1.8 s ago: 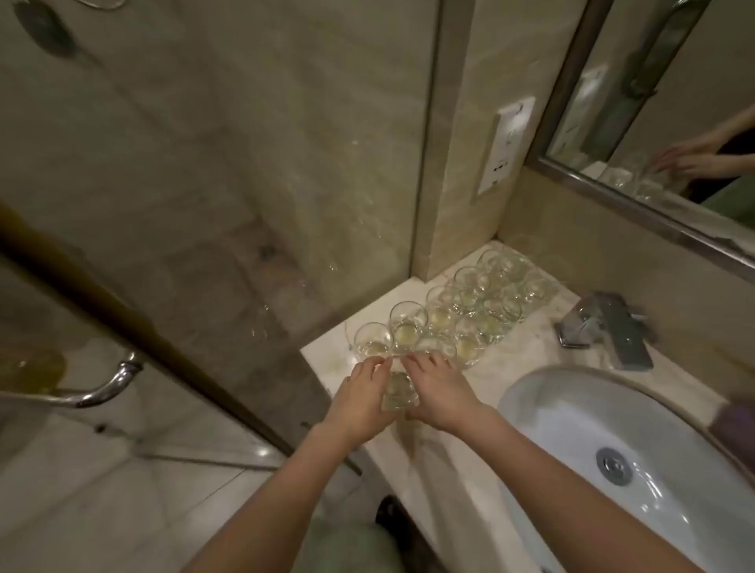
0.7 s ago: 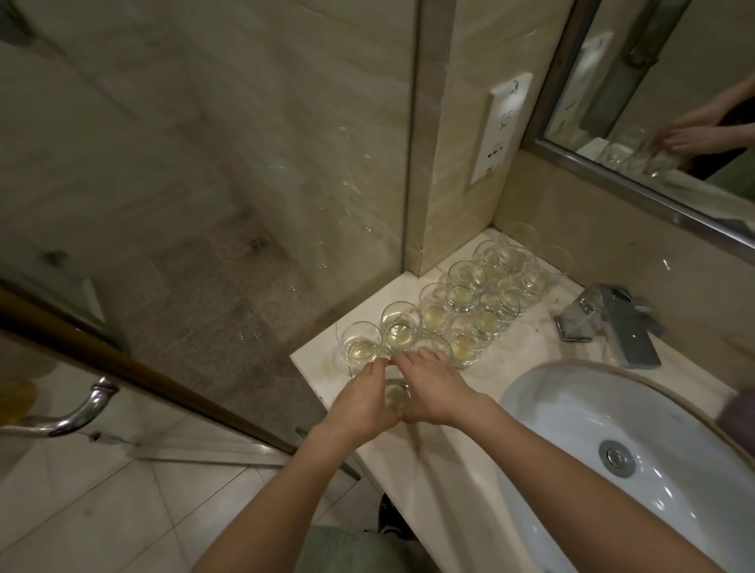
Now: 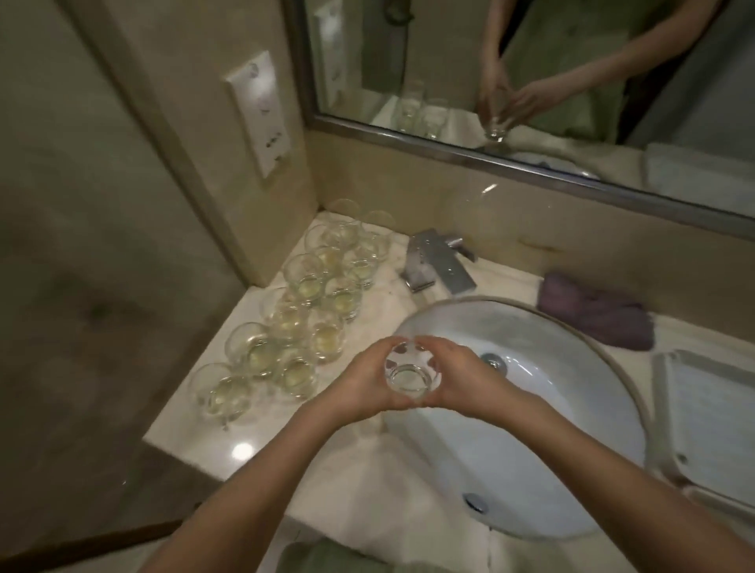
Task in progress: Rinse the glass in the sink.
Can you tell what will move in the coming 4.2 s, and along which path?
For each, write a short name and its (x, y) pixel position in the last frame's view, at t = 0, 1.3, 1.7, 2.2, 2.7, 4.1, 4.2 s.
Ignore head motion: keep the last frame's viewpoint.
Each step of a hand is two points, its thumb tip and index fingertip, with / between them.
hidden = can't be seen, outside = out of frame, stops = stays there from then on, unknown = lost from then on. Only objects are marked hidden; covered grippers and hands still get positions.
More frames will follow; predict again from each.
clear drinking glass: (412, 370) (460, 336) (456, 332) (455, 323) (453, 323) (452, 331) (456, 331)
left hand: (423, 403)/(412, 340) (475, 356)/(451, 320) (470, 353)/(452, 315) (469, 341)/(456, 308) (469, 341)/(457, 308) (453, 351)/(458, 316) (448, 350)/(459, 312)
right hand: (403, 402)/(406, 335) (479, 254)/(468, 249) (482, 251)/(468, 242) (481, 253)/(470, 245) (483, 265)/(487, 252) (442, 354)/(454, 317) (439, 351)/(459, 317)

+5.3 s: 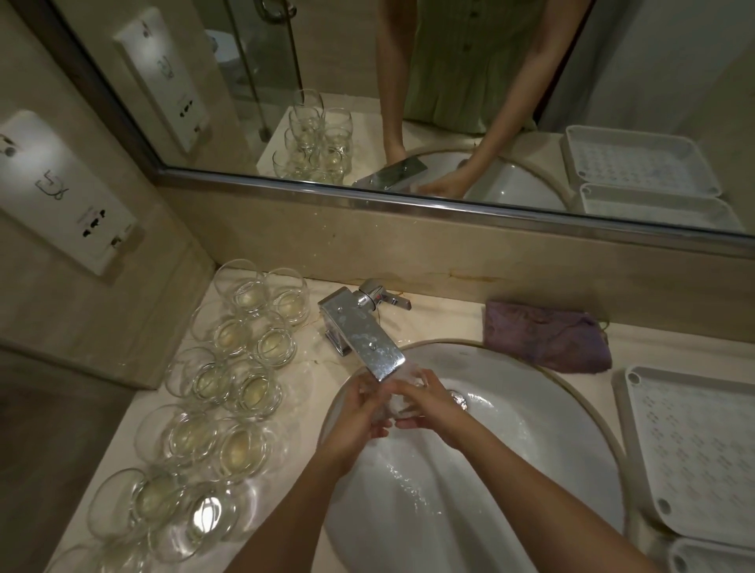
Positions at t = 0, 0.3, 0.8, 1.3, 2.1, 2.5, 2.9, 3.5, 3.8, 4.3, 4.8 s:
clear drinking glass: (401, 396) (395, 392) (396, 385) (390, 395) (393, 400) (398, 412) (397, 403) (385, 409) (397, 403) stops
left hand: (387, 387)/(386, 381) (377, 381)/(372, 382) (382, 395)/(394, 378) (404, 425)/(382, 385) (400, 422)/(378, 380) (399, 421)/(383, 391) (394, 429)/(393, 376) (377, 424)/(373, 391) (390, 431)/(388, 387) (371, 426)/(380, 389) (369, 430)/(374, 387)
right hand: (382, 386)/(398, 373) (382, 412)/(396, 368) (378, 406)/(385, 380) (394, 388)/(396, 365) (406, 364)/(405, 382) (401, 427)/(405, 408) (391, 437)/(400, 383) (372, 433)/(384, 387) (380, 434)/(400, 384) (377, 439)/(392, 384) (381, 434)/(395, 381)

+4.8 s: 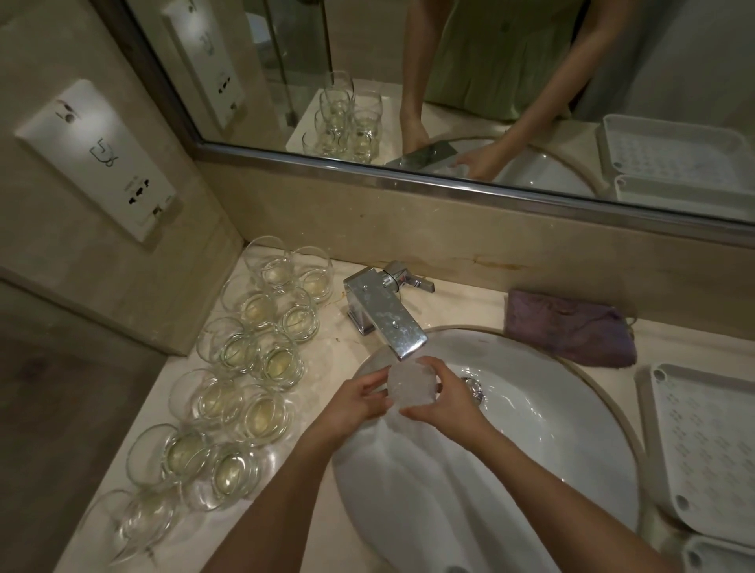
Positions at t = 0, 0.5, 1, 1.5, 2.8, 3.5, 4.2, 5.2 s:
clear drinking glass: (412, 385) (410, 382) (408, 388) (407, 377) (409, 376) (401, 386) (407, 394) (429, 406)
left hand: (386, 408)/(393, 366) (386, 409)/(395, 374) (395, 383)/(396, 368) (391, 346)/(400, 368) (426, 399)/(406, 361) (395, 392)/(397, 369) (408, 424)/(408, 377) (441, 438)/(419, 372)
right hand: (398, 412)/(414, 362) (393, 406)/(417, 362) (409, 377)/(411, 392) (404, 396)/(407, 340) (432, 386)/(426, 389) (392, 407)/(405, 361) (397, 427)/(411, 376) (422, 449)/(421, 377)

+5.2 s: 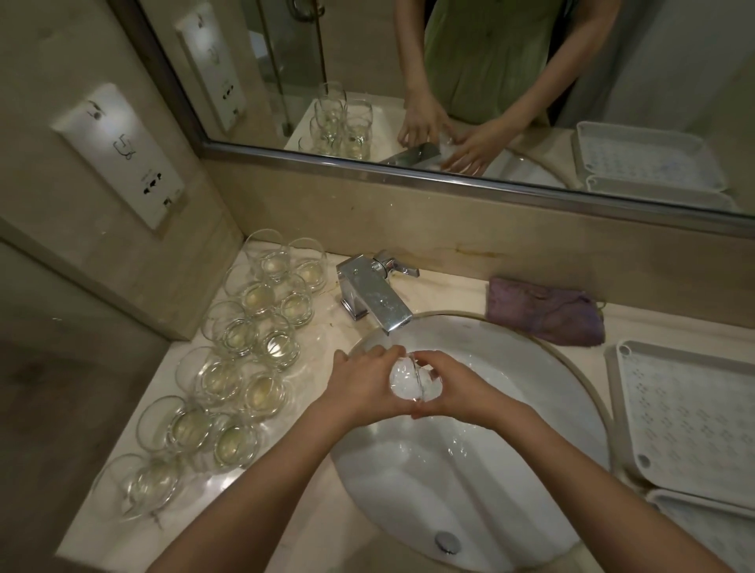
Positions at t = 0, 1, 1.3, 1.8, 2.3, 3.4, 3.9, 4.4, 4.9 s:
clear drinking glass: (415, 379) (196, 519) (190, 521) (195, 509) stops
clear drinking glass: (138, 484) (138, 484) (138, 484) (138, 484) (120, 483) (400, 383) (392, 360) stops
left hand: (425, 403)/(406, 347) outside/(172, 497) (215, 553)/(171, 498) (169, 524)/(129, 475) (142, 505)/(104, 454) (384, 413)/(386, 369) (384, 375)/(383, 350) (388, 377)/(394, 354) (371, 373)/(379, 346)
right hand: (408, 415)/(408, 353) (210, 557)/(177, 473) (186, 560)/(164, 490) (223, 560)/(217, 487) (164, 496)/(146, 437) (392, 418)/(398, 363) (386, 381)/(390, 343) (386, 385)/(395, 348) (382, 387)/(396, 346)

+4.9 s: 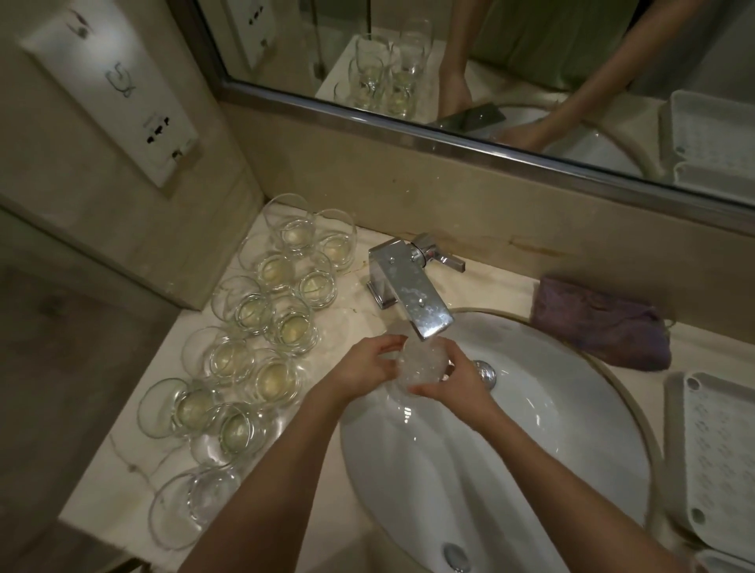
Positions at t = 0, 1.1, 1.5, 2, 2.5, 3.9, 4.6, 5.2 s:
clear drinking glass: (421, 363) (434, 354) (428, 353) (426, 354) (436, 356) (424, 366) (431, 366) (426, 360)
left hand: (395, 372)/(406, 341) (411, 385)/(407, 341) (426, 352)/(419, 333) (440, 341)/(433, 330) (446, 377)/(428, 331) (405, 387)/(416, 349) (418, 385)/(421, 348) (417, 381)/(426, 344)
right hand: (405, 389)/(425, 344) (420, 357)/(451, 341) (438, 338)/(424, 355) (414, 379)/(424, 340) (441, 340)/(416, 349) (413, 394)/(426, 346) (417, 396)/(436, 350) (414, 390)/(430, 342)

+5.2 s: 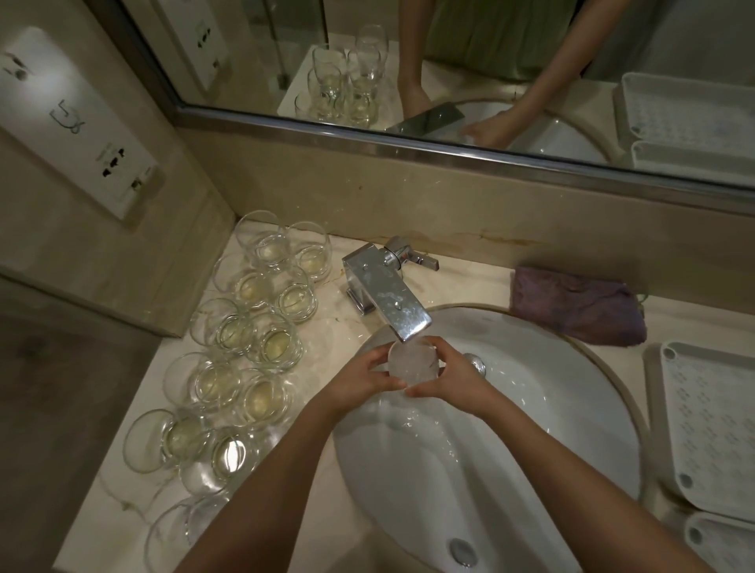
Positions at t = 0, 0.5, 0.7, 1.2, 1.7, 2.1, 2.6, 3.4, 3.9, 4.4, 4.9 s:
clear drinking glass: (413, 362) (418, 362) (420, 360) (422, 380) (437, 389) (437, 418) (411, 438) (33, 563) (108, 515) (119, 514) (119, 514)
clear drinking glass: (221, 460) (221, 460) (221, 460) (221, 460) (221, 460) (221, 460) (221, 460) (221, 460) (221, 460) (207, 461) (359, 413)
left hand: (405, 384)/(410, 345) (402, 383)/(405, 349) (407, 387)/(409, 348) (434, 418)/(417, 364) (450, 418)/(434, 343) (432, 419)/(439, 353) (420, 469)/(389, 387) (98, 533)/(10, 534) (149, 507)/(83, 494) (116, 505)/(45, 477) (363, 457)/(353, 386)
right hand: (403, 393)/(414, 343) (406, 390)/(424, 342) (409, 389)/(425, 340) (416, 420)/(416, 357) (469, 412)/(459, 333) (479, 442)/(469, 353) (432, 448)/(421, 369) (216, 500)/(171, 431) (223, 488)/(196, 421) (219, 493)/(188, 422) (354, 458)/(359, 367)

